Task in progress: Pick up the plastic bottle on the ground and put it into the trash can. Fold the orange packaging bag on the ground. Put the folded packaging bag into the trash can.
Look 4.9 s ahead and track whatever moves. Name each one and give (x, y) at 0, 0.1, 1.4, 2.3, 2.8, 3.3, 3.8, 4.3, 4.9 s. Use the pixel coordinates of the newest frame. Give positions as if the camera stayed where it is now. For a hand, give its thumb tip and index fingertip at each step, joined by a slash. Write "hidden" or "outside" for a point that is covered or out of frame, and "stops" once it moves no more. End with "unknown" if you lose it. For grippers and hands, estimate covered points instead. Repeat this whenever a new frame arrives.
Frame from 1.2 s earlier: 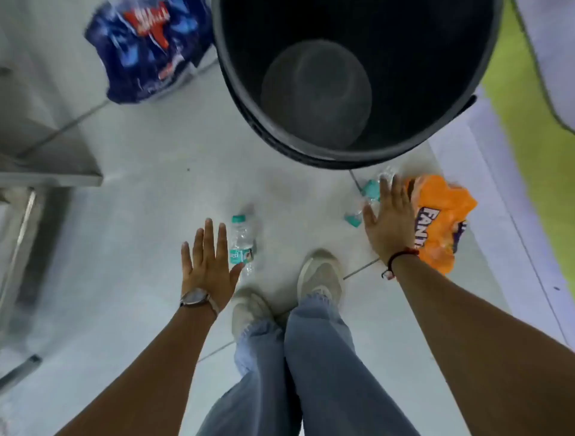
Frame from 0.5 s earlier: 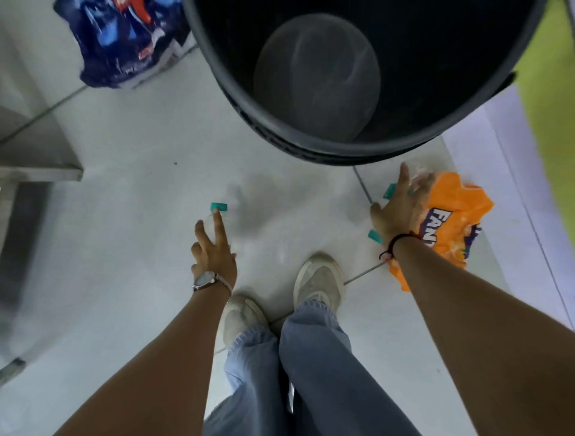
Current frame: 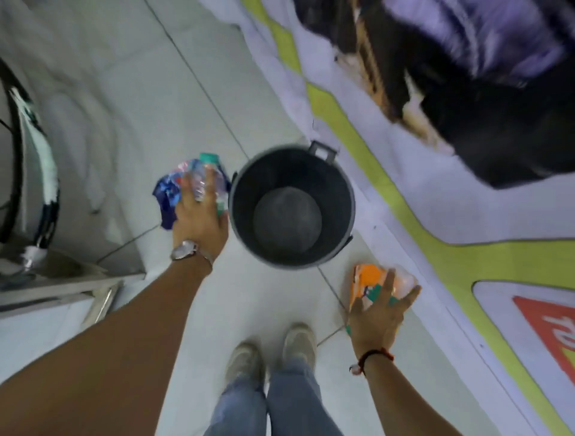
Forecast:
small clear plastic bottle with teal cap: (209, 184) (242, 163) (278, 218) (278, 218) (278, 218) (278, 218) (278, 218) hidden hidden
small clear plastic bottle with teal cap: (379, 295) (379, 265) (291, 202) (291, 202) (291, 202) (291, 202) (291, 202) hidden hidden
orange Fanta packaging bag: (367, 284) (367, 284) (367, 284) (365, 302) (288, 316) (168, 266) (159, 172) (185, 184) (166, 150)
dark blue Thums Up packaging bag: (178, 191) (178, 191) (178, 191) (178, 191) (178, 191) (178, 191) (197, 178) (215, 165) (211, 137)
left hand: (222, 207)/(202, 167) (253, 184)/(238, 144) (338, 296)/(378, 285) (345, 290)/(356, 286) (278, 358)/(290, 331) (125, 304)/(138, 295) (129, 207)/(139, 180) (194, 222)/(181, 196) (151, 188)/(160, 162)
right hand: (359, 295)/(391, 267) (356, 262)/(395, 231) (372, 321)/(403, 316) (343, 343)/(355, 313) (287, 406)/(294, 343) (192, 292)/(179, 271) (186, 180)/(179, 168) (211, 201)/(202, 183) (194, 162)/(195, 155)

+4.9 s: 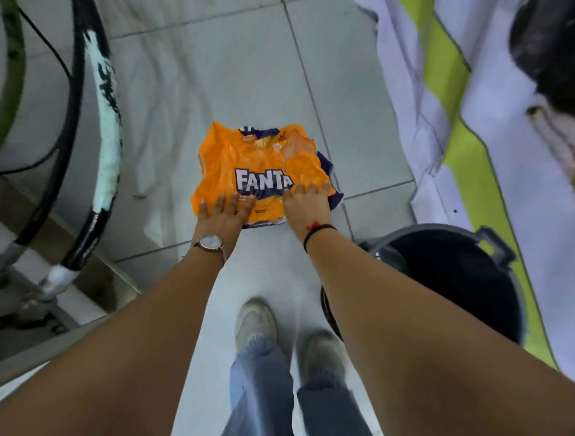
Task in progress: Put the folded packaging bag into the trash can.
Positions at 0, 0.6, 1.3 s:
orange Fanta packaging bag: (263, 176) (481, 218) (403, 284)
dark blue Thums Up packaging bag: (327, 175) outside (451, 333)
left hand: (229, 222)/(250, 189) (415, 273)/(463, 229) (369, 311)/(381, 275)
right hand: (296, 203)/(296, 190) (526, 342)/(502, 294) (403, 325)/(391, 302)

